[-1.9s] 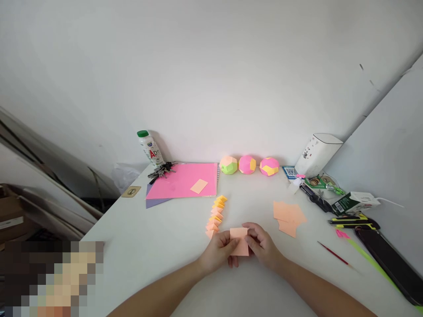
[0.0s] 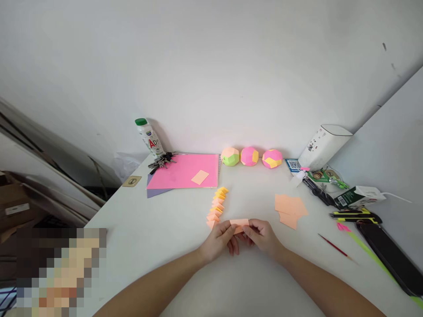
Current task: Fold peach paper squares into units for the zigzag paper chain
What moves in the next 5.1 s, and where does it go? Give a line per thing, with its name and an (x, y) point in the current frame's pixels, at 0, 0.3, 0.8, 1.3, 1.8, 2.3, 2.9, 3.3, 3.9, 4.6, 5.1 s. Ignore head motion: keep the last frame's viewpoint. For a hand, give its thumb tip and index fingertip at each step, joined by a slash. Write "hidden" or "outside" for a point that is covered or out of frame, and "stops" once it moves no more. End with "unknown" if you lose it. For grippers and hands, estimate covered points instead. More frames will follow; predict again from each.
left hand: (238, 224)/(243, 233) (242, 230)/(244, 233) (243, 230)/(240, 236) (242, 229)/(239, 235) (243, 233)/(240, 239) (240, 230)/(236, 239) (239, 231)/(234, 235) (240, 228)/(227, 228) (237, 223)/(227, 226) (238, 238)/(244, 237) (236, 237)/(238, 239)
right hand: (244, 226)/(245, 235) (244, 225)/(245, 236) (244, 226)/(248, 237) (243, 229)/(248, 238) (243, 236)/(244, 239) (251, 231)/(253, 232) (246, 228)/(247, 235) (245, 234)/(247, 239) (249, 227)/(255, 234) (244, 236)/(251, 241) (248, 232)/(251, 236)

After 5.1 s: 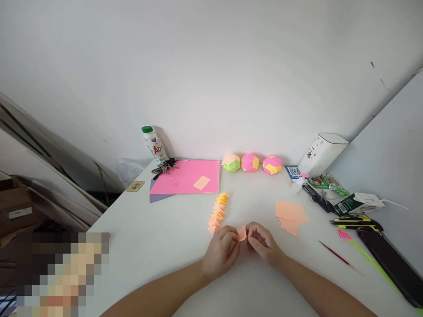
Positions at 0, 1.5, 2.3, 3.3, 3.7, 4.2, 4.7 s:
peach paper square: (242, 233) (243, 243) (242, 241) (244, 243) (243, 241) stops
left hand: (237, 243)/(239, 245) (235, 237)/(240, 233) (241, 242)/(246, 234) (241, 244)/(246, 243) (241, 240)/(244, 238) stops
right hand: (248, 238)/(251, 242) (244, 238)/(248, 247) (245, 238)/(248, 242) (245, 238)/(246, 240) (246, 235)/(246, 238) (247, 234)/(247, 237) (244, 238)/(240, 233)

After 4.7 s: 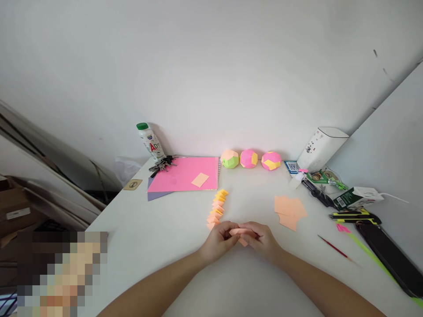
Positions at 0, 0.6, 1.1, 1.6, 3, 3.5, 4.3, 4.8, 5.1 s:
peach paper square: (241, 235) (242, 239) (244, 241) (245, 242) (246, 243) (242, 244) (240, 243) (242, 236) (242, 235)
left hand: (242, 233)/(242, 233) (241, 234)/(239, 232) (241, 232)/(238, 236) (240, 231)/(235, 236) (235, 230)/(230, 235) (239, 237)/(234, 239) (239, 235)/(234, 237) (236, 228)/(232, 228) (236, 225)/(234, 221)
right hand: (243, 234)/(239, 229) (243, 233)/(239, 233) (243, 233)/(240, 235) (243, 233)/(240, 235) (244, 233)/(242, 238) (244, 237)/(244, 241) (243, 237)/(245, 242) (246, 229)/(246, 233) (246, 229)/(244, 231)

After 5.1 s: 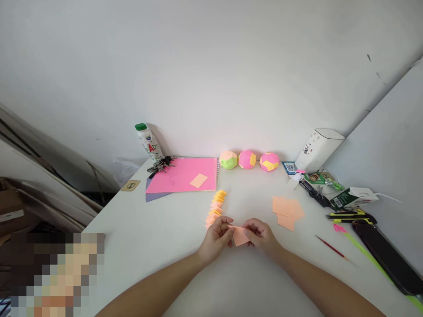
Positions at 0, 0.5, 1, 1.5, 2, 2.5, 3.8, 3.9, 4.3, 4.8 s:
left hand: (235, 225)/(232, 222) (233, 227)/(227, 228) (237, 234)/(238, 224) (238, 233)/(243, 232) (239, 234)/(246, 234) (239, 234)/(246, 241) (239, 236)/(238, 250) (239, 236)/(236, 250) (238, 234)/(231, 247) (240, 235)/(235, 246)
right hand: (244, 230)/(243, 231) (241, 234)/(239, 222) (241, 234)/(244, 234) (243, 231)/(247, 232) (244, 230)/(243, 231) (244, 229)/(243, 233) (245, 230)/(246, 232) (245, 229)/(246, 232) (247, 226)/(247, 232) (243, 233)/(243, 235)

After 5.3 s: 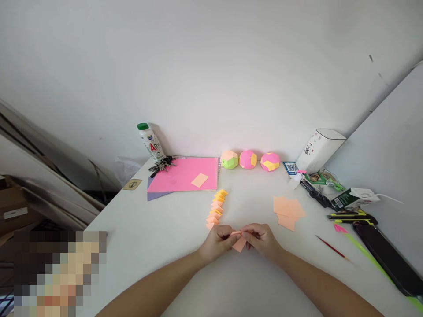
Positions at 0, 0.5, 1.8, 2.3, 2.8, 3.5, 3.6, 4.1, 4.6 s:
left hand: (240, 234)/(228, 246) (240, 233)/(235, 238) (234, 236)/(231, 237) (237, 242)/(234, 243) (234, 236)/(229, 237) (236, 235)/(229, 237) (237, 235)/(230, 237) (233, 229)/(228, 234) (234, 225)/(241, 233)
right hand: (243, 233)/(240, 236) (242, 235)/(239, 237) (242, 232)/(243, 238) (244, 241)/(243, 245) (246, 232)/(247, 232) (248, 228)/(251, 233) (247, 230)/(248, 232) (247, 227)/(250, 233) (245, 231)/(243, 231)

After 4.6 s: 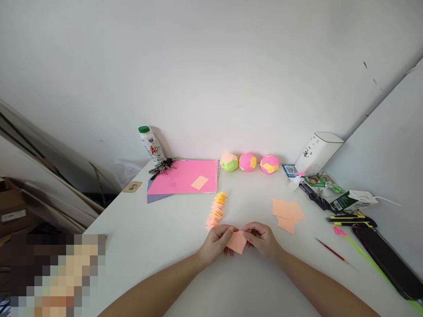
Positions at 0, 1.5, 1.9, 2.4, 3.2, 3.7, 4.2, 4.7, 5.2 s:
peach paper square: (237, 241) (239, 231) (246, 226) (238, 230) stops
left hand: (234, 227)/(240, 236) (236, 231)/(234, 218) (234, 228)/(233, 237) (234, 225)/(233, 238) (242, 238)/(237, 242) (240, 235)/(238, 241) stops
right hand: (244, 233)/(243, 233) (241, 241)/(241, 238) (250, 230)/(252, 233) (246, 237)/(241, 239) (242, 237)/(243, 240) (242, 236)/(243, 235) (241, 234)/(244, 224) (242, 232)/(244, 239) (241, 232)/(246, 240)

